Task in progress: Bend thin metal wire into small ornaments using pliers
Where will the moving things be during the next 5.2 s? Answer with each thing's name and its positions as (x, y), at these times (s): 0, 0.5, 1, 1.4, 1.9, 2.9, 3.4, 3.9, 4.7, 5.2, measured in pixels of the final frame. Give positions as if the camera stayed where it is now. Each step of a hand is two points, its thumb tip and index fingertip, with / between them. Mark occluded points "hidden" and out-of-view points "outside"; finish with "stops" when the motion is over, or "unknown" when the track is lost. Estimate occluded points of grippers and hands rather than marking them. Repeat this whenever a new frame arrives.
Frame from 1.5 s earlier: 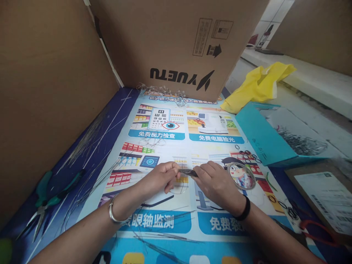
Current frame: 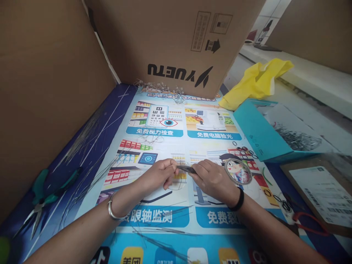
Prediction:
yellow and black needle-nose pliers: (191, 170) (193, 167) (186, 171) (187, 171) (188, 171) (183, 172) (191, 166) (185, 172) (199, 160) (199, 161)
thin bent metal wire: (178, 167) (175, 159) (174, 160) (174, 160) (170, 160) (171, 166) (172, 164) (172, 167) (184, 169) (188, 173)
left hand: (177, 166)/(177, 173) (172, 156)/(172, 163) (172, 158)/(174, 164) (173, 158)/(174, 165) (169, 157)/(171, 162) (173, 159)/(173, 164) (172, 159)/(172, 162) (174, 159)/(173, 165) (181, 169)/(181, 176) (186, 173)/(186, 180)
right hand: (192, 173)/(194, 172) (188, 172)/(192, 169) (173, 184)/(186, 174) (176, 180)/(186, 174) (177, 180)/(187, 174) (178, 176)/(184, 174) (184, 171)/(190, 169) (178, 177)/(186, 174) (190, 168)/(197, 167) (193, 168)/(192, 169)

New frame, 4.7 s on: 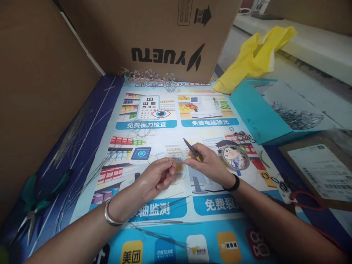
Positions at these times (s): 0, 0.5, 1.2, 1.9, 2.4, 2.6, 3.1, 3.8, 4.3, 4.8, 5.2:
yellow and black needle-nose pliers: (193, 150) (193, 152) (192, 151) (186, 159) (188, 159) (188, 162) (188, 158) (189, 156) (188, 154) (185, 164) (183, 166)
thin bent metal wire: (178, 161) (182, 165) (180, 167) (182, 169) (178, 165) (178, 165) (177, 163) (178, 166) (177, 164) (173, 164) (171, 166)
left hand: (175, 161)/(175, 169) (180, 165)/(180, 172) (176, 161)/(177, 166) (181, 167)/(181, 172) (178, 164)/(179, 167) (178, 163)/(180, 166) (176, 160)/(175, 165) (177, 163)/(175, 169) (175, 158)/(171, 161) (175, 160)/(171, 163) (176, 162)/(172, 164)
right hand: (184, 160)/(192, 157) (187, 159)/(186, 161) (186, 162)/(187, 161) (185, 173)/(185, 172) (183, 164)/(181, 163) (184, 164)/(185, 169) (183, 163)/(183, 167) (182, 164)/(184, 166) (183, 165)/(183, 165) (183, 169)/(182, 170) (180, 172)/(181, 173)

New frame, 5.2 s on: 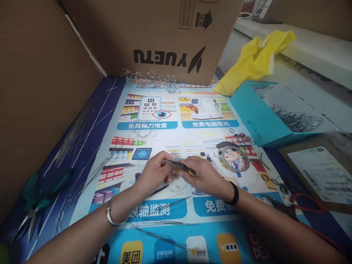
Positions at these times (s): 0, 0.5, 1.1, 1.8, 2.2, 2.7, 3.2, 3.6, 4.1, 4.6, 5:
yellow and black needle-nose pliers: (183, 167) (189, 158) (188, 162) (186, 165) (188, 162) (183, 165) stops
thin bent metal wire: (172, 166) (176, 164) (169, 156) (170, 158) (170, 154) (169, 160) (169, 159) (169, 159) (170, 161) stops
left hand: (176, 163)/(172, 164) (175, 157)/(171, 161) (166, 151)/(166, 155) (167, 154)/(168, 156) (163, 153)/(165, 155) (167, 159)/(168, 158) (167, 159)/(167, 157) (166, 158)/(167, 158) (165, 159)/(168, 159) (170, 163)/(176, 160) (170, 158)/(174, 158)
right hand: (181, 173)/(181, 173) (185, 164)/(183, 165) (187, 167)/(185, 166) (186, 169)/(185, 172) (187, 167)/(189, 172) (186, 168)/(182, 166) (186, 168)/(183, 170) (184, 169)/(182, 170) (185, 170)/(182, 170) (189, 168)/(183, 165) (185, 169)/(180, 168)

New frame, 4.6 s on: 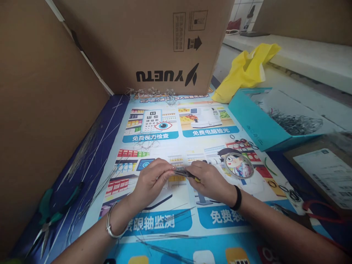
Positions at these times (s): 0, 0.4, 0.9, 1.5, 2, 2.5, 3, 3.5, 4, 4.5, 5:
yellow and black needle-nose pliers: (186, 173) (186, 175) (185, 178) (185, 181) (185, 178) (185, 177) (185, 175) (185, 174) (185, 174) (185, 174) (187, 171)
thin bent metal wire: (174, 172) (173, 172) (171, 176) (171, 180) (170, 176) (169, 173) (169, 171) (170, 170) (169, 170) (170, 171) (165, 168)
left hand: (171, 172)/(177, 170) (171, 168)/(175, 168) (170, 169)/(175, 168) (171, 167)/(175, 168) (169, 167)/(173, 166) (167, 167)/(171, 164) (166, 169)/(170, 164) (166, 168)/(170, 165) (167, 169)/(171, 165) (167, 168)/(172, 165) (160, 160)/(164, 156)
right hand: (191, 177)/(186, 174) (188, 178)/(183, 177) (188, 181)/(179, 176) (187, 184)/(177, 179) (188, 182)/(179, 177) (189, 178)/(183, 176) (190, 178)/(184, 174) (192, 178)/(184, 173) (193, 179)/(183, 173) (193, 178)/(184, 174) (194, 175)/(185, 171)

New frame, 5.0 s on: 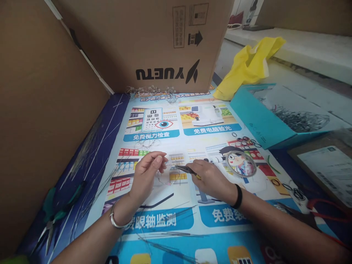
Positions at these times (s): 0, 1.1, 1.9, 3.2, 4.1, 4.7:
yellow and black needle-nose pliers: (188, 169) (189, 174) (159, 205) (184, 169) (189, 164) (183, 172)
thin bent metal wire: (166, 166) (150, 158) (115, 145) (169, 171) (167, 163) (168, 167)
left hand: (160, 159)/(165, 155) (145, 145)/(146, 148) (106, 134)/(109, 139) (166, 174)/(164, 180) (166, 158)/(167, 163) (166, 159)/(165, 166)
right hand: (195, 174)/(186, 170) (190, 177)/(192, 174) (166, 204)/(166, 209) (190, 170)/(189, 168) (186, 167)/(187, 169) (183, 174)/(183, 170)

